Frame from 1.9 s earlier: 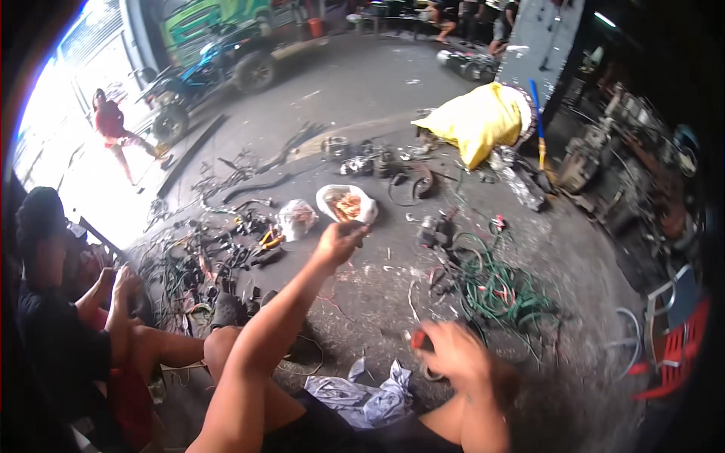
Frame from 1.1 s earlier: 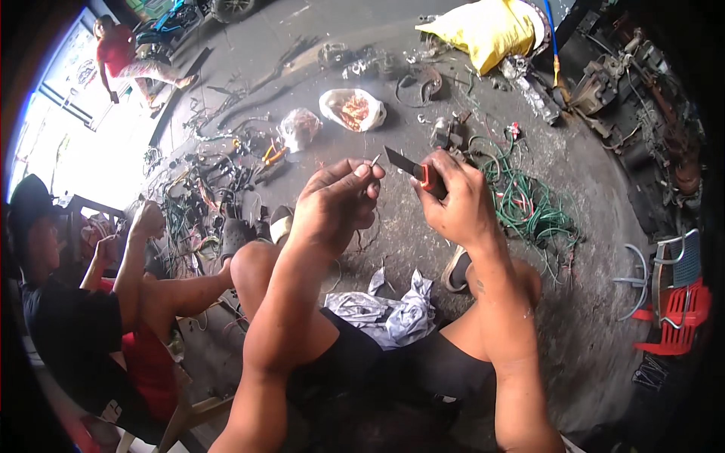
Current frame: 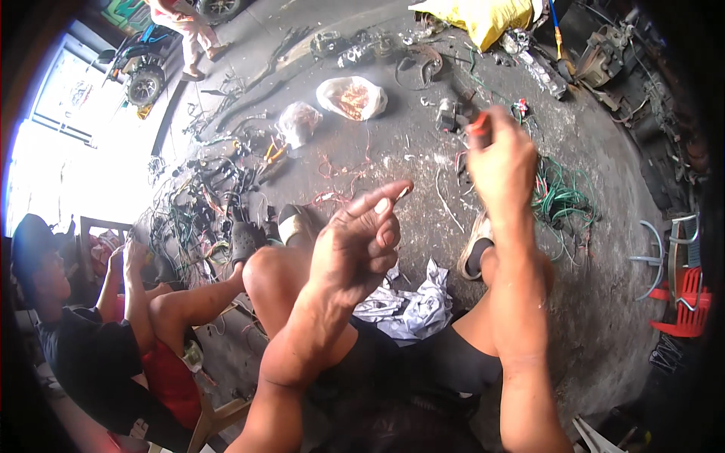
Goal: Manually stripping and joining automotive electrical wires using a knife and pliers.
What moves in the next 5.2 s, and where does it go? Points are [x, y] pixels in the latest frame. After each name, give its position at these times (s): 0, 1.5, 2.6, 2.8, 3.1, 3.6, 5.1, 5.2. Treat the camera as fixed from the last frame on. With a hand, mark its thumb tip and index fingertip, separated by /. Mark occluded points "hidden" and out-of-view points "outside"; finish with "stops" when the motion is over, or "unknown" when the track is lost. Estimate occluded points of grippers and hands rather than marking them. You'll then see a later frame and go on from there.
orange and black utility knife: [479, 127] [443, 189] [453, 183] [451, 187] [442, 187] [442, 186] [443, 194] [446, 196]
short thin electrical wire: [401, 195] [401, 214] [392, 210] [396, 214] [395, 220] [398, 225] [395, 214] [401, 222]
left hand: [374, 201]/[396, 178] [393, 216]/[393, 214] [378, 213]/[379, 215] [380, 216]/[379, 219] [380, 219]/[380, 223] [383, 221]/[382, 226] [384, 217]/[381, 219] [385, 222]/[383, 226]
right hand: [466, 133]/[475, 124] [415, 199]/[412, 205] [408, 202]/[404, 196] [406, 204]/[405, 201] [404, 206]/[402, 210] [408, 215]/[407, 210] [412, 205]/[410, 202] [413, 214]/[410, 212]

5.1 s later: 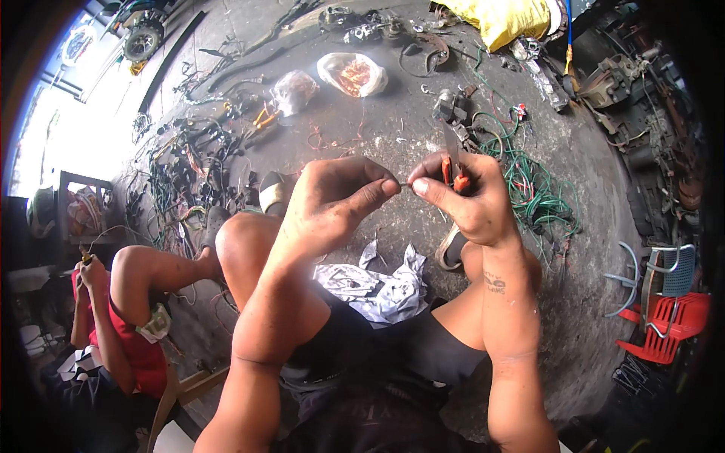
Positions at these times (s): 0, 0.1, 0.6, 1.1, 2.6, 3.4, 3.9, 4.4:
orange and black utility knife: [454, 172] [457, 175] [445, 180] [447, 168] [452, 160] [443, 163] [457, 160] [463, 163]
short thin electrical wire: [404, 185] [408, 194] [402, 208] [403, 186] [407, 173] [402, 173] [411, 171] [411, 168]
left hand: [393, 186]/[388, 188] [393, 191]/[389, 195] [387, 205]/[385, 208] [392, 184]/[389, 187] [392, 160]/[398, 160] [388, 157]/[390, 156] [401, 172]/[402, 164] [398, 175]/[399, 166]
right hand: [423, 178]/[420, 175] [422, 187]/[419, 186] [414, 206]/[411, 203] [414, 182]/[404, 182] [418, 162]/[415, 166] [410, 171]/[409, 176] [424, 160]/[416, 160] [427, 166]/[419, 160]

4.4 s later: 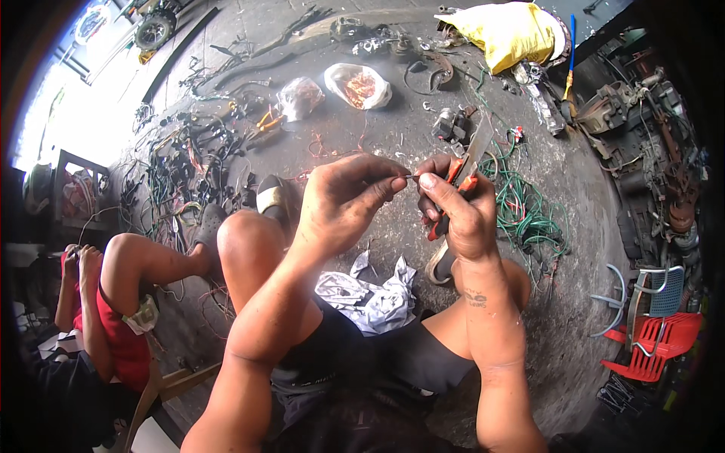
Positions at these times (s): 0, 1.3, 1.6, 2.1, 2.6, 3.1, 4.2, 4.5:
orange and black utility knife: [462, 176] [444, 176] [436, 172] [398, 189] [442, 174] [443, 176] [458, 181] [465, 180]
short thin electrical wire: [412, 178] [399, 187] [403, 183] [403, 182] [404, 182] [413, 191] [396, 174] [411, 185]
left hand: [400, 183]/[401, 176] [393, 191]/[399, 177] [388, 188]/[396, 176] [371, 202]/[377, 193] [387, 169]/[386, 163] [406, 191]/[400, 176] [384, 177]/[379, 167] [398, 189]/[396, 176]
right hand: [428, 177]/[420, 170] [419, 186]/[416, 195] [411, 181]/[411, 190] [387, 197]/[394, 200] [416, 178]/[416, 186] [419, 178]/[415, 185] [424, 184]/[408, 173] [424, 180]/[416, 172]

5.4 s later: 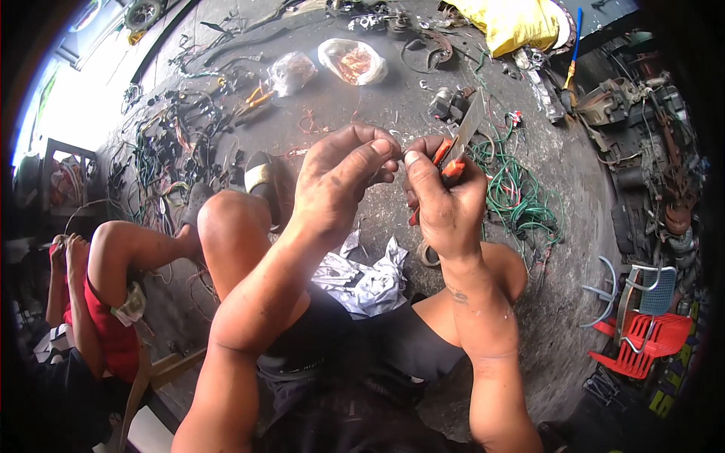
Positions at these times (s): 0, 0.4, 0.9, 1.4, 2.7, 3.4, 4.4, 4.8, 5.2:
orange and black utility knife: [449, 160] [454, 159] [440, 162] [442, 156] [433, 150] [447, 145] [437, 147] [451, 149] [463, 152]
short thin electrical wire: [400, 159] [392, 158] [386, 162] [390, 154] [388, 154] [408, 151] [398, 154] [409, 147] [415, 162]
left hand: [380, 144]/[391, 143] [392, 167]/[392, 143] [383, 167]/[381, 152] [382, 155]/[381, 143] [375, 146]/[375, 142] [399, 155]/[397, 144] [383, 148]/[385, 143] [393, 140]/[395, 139] [398, 169]/[406, 171]
right hand: [408, 157]/[411, 161] [414, 151]/[416, 155] [406, 159]/[411, 164] [406, 152]/[409, 158] [397, 151]/[399, 159] [416, 143]/[410, 146] [408, 153]/[407, 158] [428, 145]/[425, 141] [442, 153]/[431, 150]

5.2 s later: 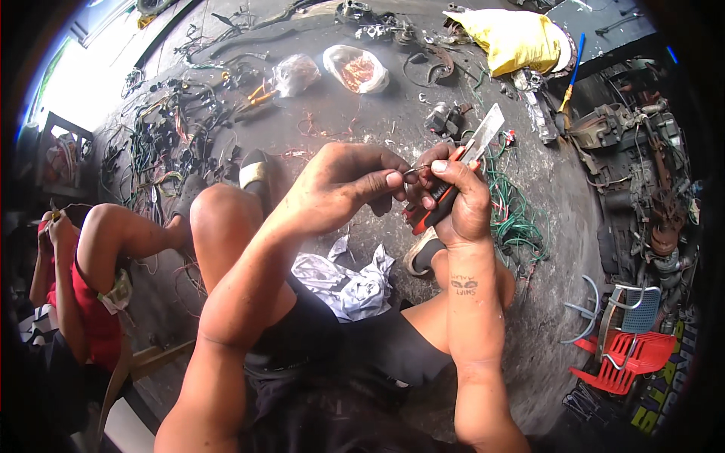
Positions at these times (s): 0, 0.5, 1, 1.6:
orange and black utility knife: [460, 164] [456, 161] [421, 165] [418, 160]
short thin electrical wire: [415, 170] [408, 166] [392, 159] [400, 143]
left hand: [399, 175]/[406, 178] [395, 162]/[403, 172] [384, 147]/[396, 154] [381, 152]/[397, 151]
right hand: [440, 163]/[431, 160] [436, 156]/[427, 155] [403, 167]/[423, 164] [400, 161]/[424, 163]

